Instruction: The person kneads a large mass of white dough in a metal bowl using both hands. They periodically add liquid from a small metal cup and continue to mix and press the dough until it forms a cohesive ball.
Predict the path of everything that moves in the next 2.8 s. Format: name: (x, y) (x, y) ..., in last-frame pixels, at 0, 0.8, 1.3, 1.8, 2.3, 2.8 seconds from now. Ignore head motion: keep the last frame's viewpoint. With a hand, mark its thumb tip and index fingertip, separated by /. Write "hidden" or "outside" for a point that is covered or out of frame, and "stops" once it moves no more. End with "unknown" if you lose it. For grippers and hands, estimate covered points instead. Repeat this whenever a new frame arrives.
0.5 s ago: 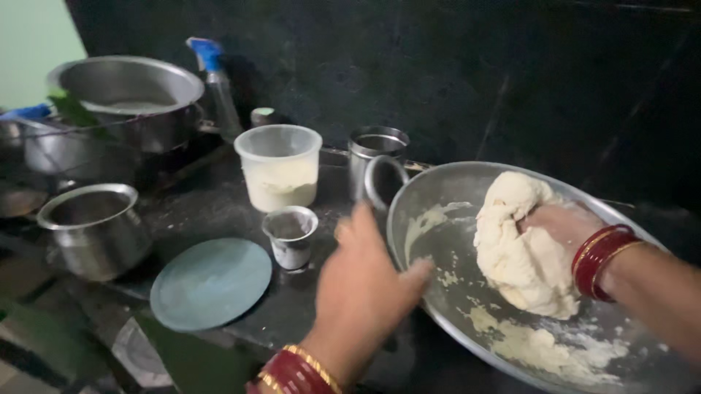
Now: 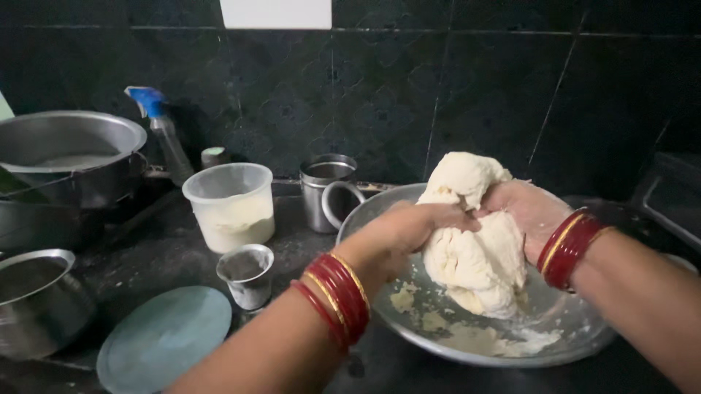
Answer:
white dough mass: (473, 239) (470, 281) (457, 284) (476, 291) (467, 286) (465, 298)
left hand: (472, 221)/(468, 229) (438, 264)/(415, 229) (466, 269)/(421, 248) (469, 313)/(459, 303) (454, 336)/(426, 319) (432, 252)/(432, 227)
right hand: (475, 199)/(450, 190) (490, 249)/(486, 221) (480, 293)/(476, 298) (495, 298)/(502, 315) (489, 291)/(471, 289) (510, 254)/(504, 248)

